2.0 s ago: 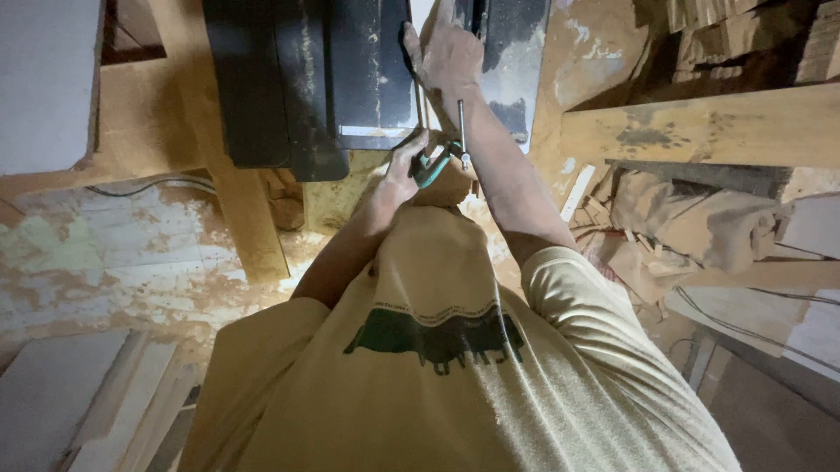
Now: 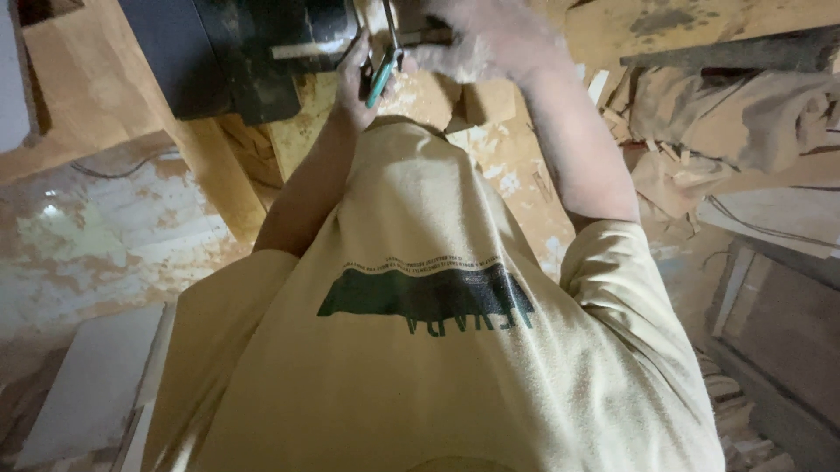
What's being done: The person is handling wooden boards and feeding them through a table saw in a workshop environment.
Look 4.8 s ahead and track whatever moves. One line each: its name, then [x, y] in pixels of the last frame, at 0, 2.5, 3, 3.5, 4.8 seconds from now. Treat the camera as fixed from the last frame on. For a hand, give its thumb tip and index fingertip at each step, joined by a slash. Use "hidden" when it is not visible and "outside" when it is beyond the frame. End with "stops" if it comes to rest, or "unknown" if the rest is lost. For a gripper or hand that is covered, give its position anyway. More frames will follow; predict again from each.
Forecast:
green metal C-clamp: [385, 73] [394, 45] [394, 45] [394, 45] [409, 63]
long white wooden strip: [377, 20] outside outside outside outside
left hand: [364, 31]/[392, 36] outside unknown

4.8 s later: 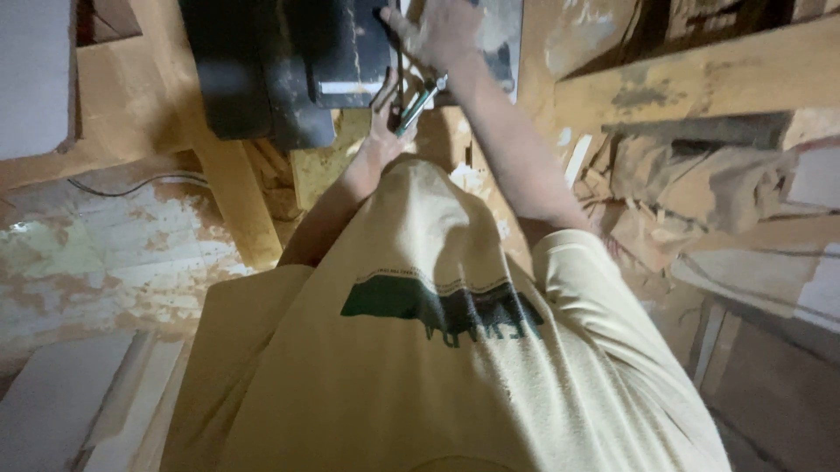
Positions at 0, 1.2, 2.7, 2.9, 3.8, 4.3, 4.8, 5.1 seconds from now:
green metal C-clamp: [419, 105] [417, 132] [415, 129] [417, 127] [416, 126] [412, 129] [423, 126] [418, 132]
long white wooden strip: [413, 39] [412, 87] [417, 84] [416, 81] [422, 78] [419, 81] [424, 70] [424, 70]
left hand: [405, 95]/[405, 69] [402, 91]/[428, 116] [412, 116]/[407, 104] [415, 117]/[416, 106] [404, 91]/[411, 109] [401, 93]/[412, 111] [405, 94]/[425, 106] [404, 116]/[412, 102]
right hand: [378, 14]/outside [431, 131]/[425, 142] [427, 127]/[425, 125] [427, 125]/[427, 132] [428, 121]/[424, 124] [426, 123]/[422, 119] [434, 134]/[450, 96] [428, 137]/[429, 100]

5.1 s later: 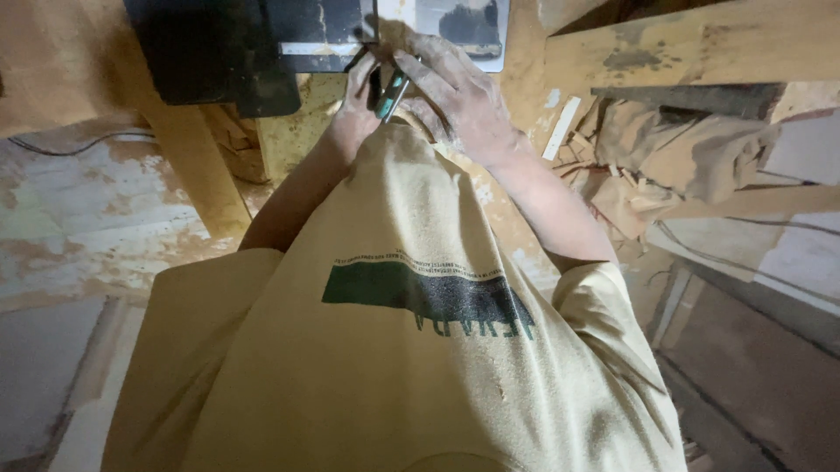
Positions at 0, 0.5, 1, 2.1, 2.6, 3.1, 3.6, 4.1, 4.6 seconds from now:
green metal C-clamp: [392, 92] [391, 83] [381, 78] [406, 86] [372, 84] stops
long white wooden strip: [396, 16] outside outside [409, 37] [375, 41] [378, 42] [382, 32] [382, 32] [375, 30]
left hand: [378, 73]/[386, 56] [397, 68]/[402, 58] [398, 84]/[382, 45] [388, 57]/[407, 65] [375, 79]/[381, 84] [369, 52]/[380, 69] [374, 56]/[384, 66] [364, 50]/[384, 63] [370, 56]/[380, 68]
right hand: [401, 101]/[402, 57] [396, 39]/[395, 18] [405, 51]/[374, 35] [433, 94]/[450, 83] [388, 85]/[395, 111] [389, 81]/[389, 96] [391, 79]/[399, 106] [392, 85]/[399, 101] [387, 87]/[385, 52]

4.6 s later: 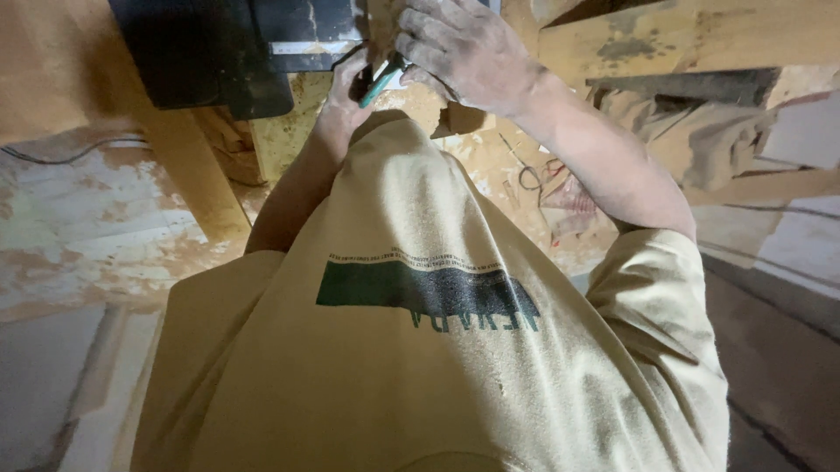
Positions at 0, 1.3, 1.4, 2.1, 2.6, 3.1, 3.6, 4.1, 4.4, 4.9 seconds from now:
green metal C-clamp: [383, 79] [404, 80] [403, 79] [395, 77] [400, 81] [397, 85] [383, 72] [366, 68] [372, 64] [375, 71]
long white wooden strip: [383, 26] [383, 26] [383, 26] [383, 26] [389, 16] [394, 17] [401, 14] [391, 26] [394, 20] outside
left hand: [375, 48]/[385, 60] [405, 76]/[384, 62] [388, 60]/[394, 61] [378, 57]/[390, 51] [384, 67]/[393, 48] [385, 70]/[390, 58] [373, 53]/[386, 34] [365, 50]/[377, 45] [374, 49]/[386, 45] [371, 55]/[379, 39]
right hand: [399, 78]/[396, 42] [452, 62]/[465, 55] [476, 55]/[474, 60] [397, 76]/[426, 44] [370, 97]/[392, 50] [382, 73]/[395, 51] [383, 91]/[406, 27] [391, 87]/[397, 79] [392, 87]/[398, 79] [407, 82]/[420, 41]

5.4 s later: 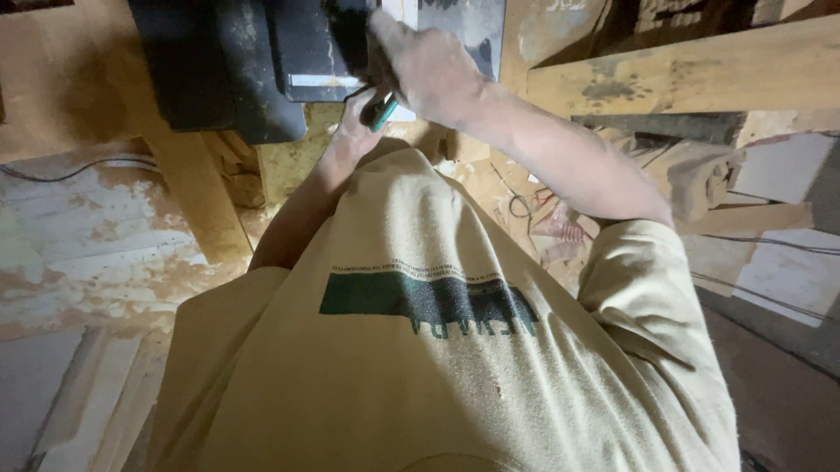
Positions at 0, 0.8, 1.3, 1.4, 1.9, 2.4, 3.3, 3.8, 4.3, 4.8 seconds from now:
left hand: [392, 110]/[381, 90] [387, 114]/[385, 104] [386, 109]/[388, 100] [379, 102]/[384, 98] [375, 102]/[372, 106] [371, 85]/[379, 87] [357, 84]/[375, 88] [364, 87]/[374, 95] [362, 85]/[378, 83] [362, 76]/[375, 75]
right hand: [398, 54]/[369, 31] [405, 101]/[427, 75] [387, 101]/[384, 100] [384, 89]/[382, 95] [369, 87]/[403, 96] [380, 57]/[391, 88] [380, 67]/[397, 91] [356, 80]/[380, 91] [374, 60]/[394, 87] [395, 61]/[401, 84]

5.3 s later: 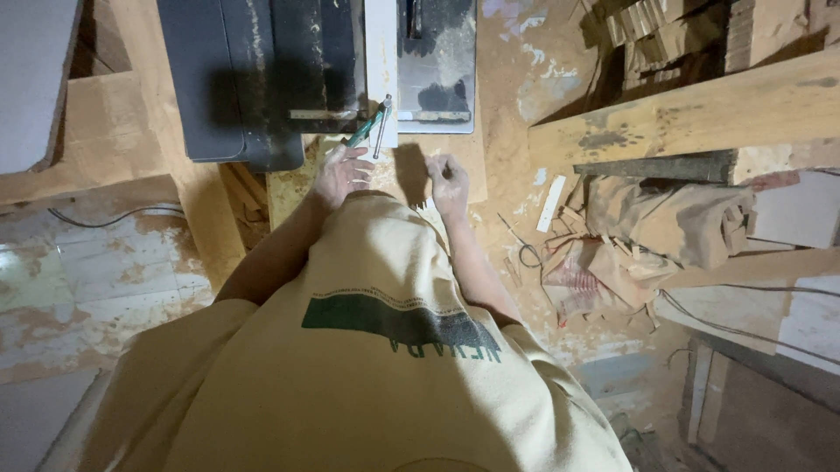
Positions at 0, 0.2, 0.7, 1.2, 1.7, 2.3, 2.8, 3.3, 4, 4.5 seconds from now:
left hand: [341, 143]/[367, 148] [341, 142]/[367, 149] [340, 147]/[367, 150] [337, 148]/[366, 150] [346, 131]/[353, 122] [364, 129]/[354, 116] [349, 132]/[335, 116] [368, 112]/[357, 107] [396, 279]/[394, 268] [504, 397]/[505, 394]
right hand: [425, 158]/[429, 168] [428, 183]/[429, 183] [439, 202]/[442, 203] [446, 221]/[452, 224] [455, 229]/[461, 232] [476, 231]/[483, 235] [469, 233]/[476, 235] [466, 243]/[471, 246] [474, 351]/[475, 349] outside

